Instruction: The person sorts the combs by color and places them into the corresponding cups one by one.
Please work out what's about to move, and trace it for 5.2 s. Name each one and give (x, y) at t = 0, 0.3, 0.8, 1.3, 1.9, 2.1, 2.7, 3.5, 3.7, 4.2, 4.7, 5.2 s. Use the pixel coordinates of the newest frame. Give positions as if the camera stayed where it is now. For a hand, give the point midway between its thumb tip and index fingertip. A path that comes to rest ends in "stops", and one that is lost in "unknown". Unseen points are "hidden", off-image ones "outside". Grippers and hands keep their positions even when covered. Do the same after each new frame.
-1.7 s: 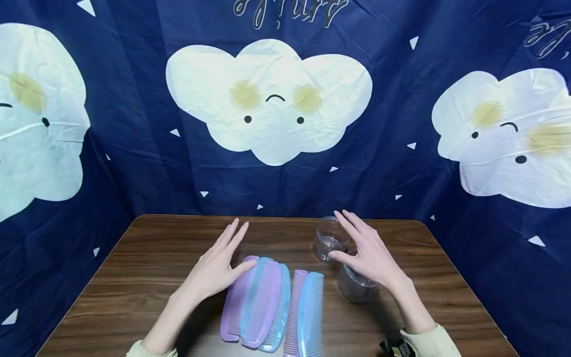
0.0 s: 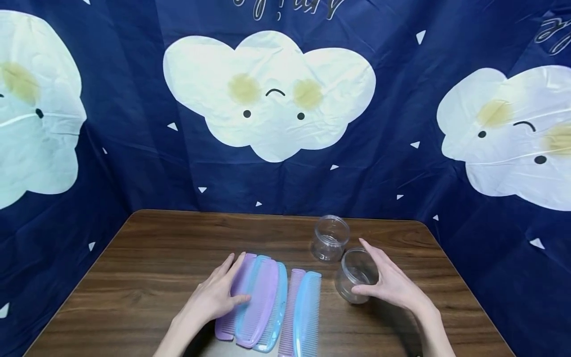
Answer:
purple comb: (233, 299) (233, 299) (232, 295) (231, 287) (228, 278) (227, 279) (225, 281) (219, 278) (225, 275) (233, 274) (266, 254) (305, 242)
clear plastic cup: (357, 276) (358, 275) (354, 274) (351, 273) (348, 274) (348, 274) (344, 275) (338, 278) stops
left hand: (239, 277) (236, 281) (231, 284) (226, 287) (213, 293) (212, 291) (210, 290) (207, 279) (216, 273) (226, 269) (259, 252) (299, 237)
right hand: (349, 264) (351, 265) (348, 266) (344, 265) (341, 265) (341, 265) (337, 265) (332, 269) stops

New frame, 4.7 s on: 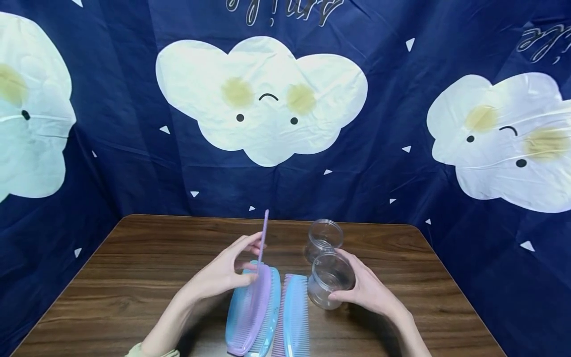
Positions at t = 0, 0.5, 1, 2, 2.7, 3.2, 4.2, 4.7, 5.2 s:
purple comb: (260, 258) (300, 245) (323, 235) (332, 251) (333, 258) (341, 272) stops
purple comb: (254, 310) (254, 310) (254, 310) (254, 310) (254, 310) (254, 310) (254, 310) (254, 310) (263, 302)
left hand: (253, 255) (293, 239) (317, 229) (327, 246) (327, 254) (321, 247) (270, 275) (264, 289) (260, 298)

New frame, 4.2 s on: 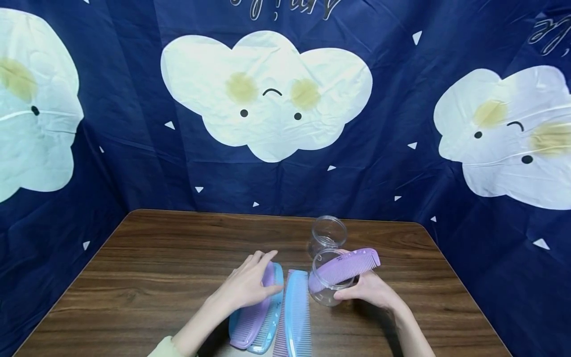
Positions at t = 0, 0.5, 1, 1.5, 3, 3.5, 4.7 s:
purple comb: (254, 313) (254, 313) (265, 297) (266, 290) (271, 268) (285, 259) (323, 237)
left hand: (273, 271) (267, 284) (262, 293) (256, 291) (259, 267) (275, 256) (318, 233)

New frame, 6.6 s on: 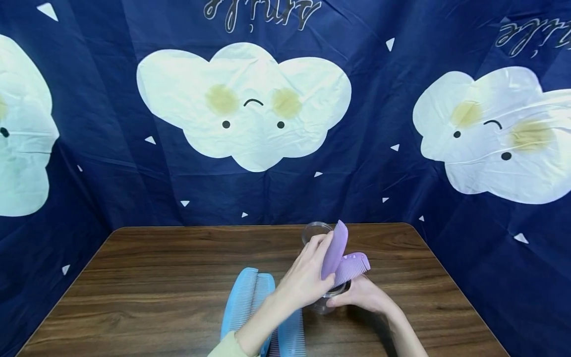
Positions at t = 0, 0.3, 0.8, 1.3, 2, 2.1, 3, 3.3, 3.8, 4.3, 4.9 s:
purple comb: (331, 258) (336, 273) stops
left hand: (326, 253) (324, 255) (311, 258) (294, 263) (285, 276) (286, 279) (291, 292) (290, 295) stops

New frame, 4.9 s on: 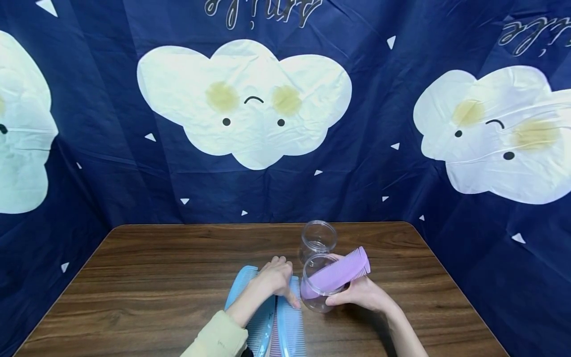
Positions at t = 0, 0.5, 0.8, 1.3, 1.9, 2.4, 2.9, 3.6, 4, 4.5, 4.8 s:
purple comb: (275, 330) (275, 330) (275, 330) (275, 330) (293, 320) (293, 319) (290, 314) (281, 289) (281, 282) (278, 261) (286, 246)
blue comb: (289, 322) (286, 321) (283, 320) (278, 319) (278, 321) (278, 309) (259, 307) stops
left hand: (286, 293) (286, 292) (284, 294) (281, 298) (286, 297) (285, 299) (287, 293) (282, 255) (277, 244) (276, 219) (279, 204)

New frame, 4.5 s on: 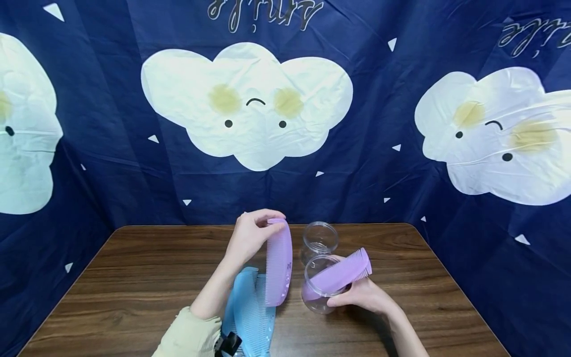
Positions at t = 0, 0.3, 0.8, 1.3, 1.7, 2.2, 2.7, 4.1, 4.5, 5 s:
purple comb: (337, 278) (337, 278) (337, 278) (337, 278) (337, 278) (337, 278) (340, 274) (356, 271) (362, 269) (366, 265)
purple comb: (337, 274) (337, 274) (337, 274) (337, 274) (337, 274) (337, 274) (342, 265) (357, 265) (363, 263) (367, 258)
purple comb: (279, 263) (287, 248) (307, 234) (318, 255) (340, 278) (340, 278) (342, 276) (358, 272) (363, 270) (367, 266)
clear plastic cup: (325, 285) (325, 285) (325, 284) (325, 285) (325, 285) (325, 284) (328, 282) (343, 278) (348, 273) (353, 270)
left hand: (277, 221) (280, 207) (293, 196) (317, 218) (306, 222) (271, 229) (246, 245) (228, 264) (230, 267) (229, 271)
right hand: (319, 281) (319, 281) (320, 280) (320, 280) (321, 282) (320, 281) (324, 277) (339, 274) (344, 271) (349, 267)

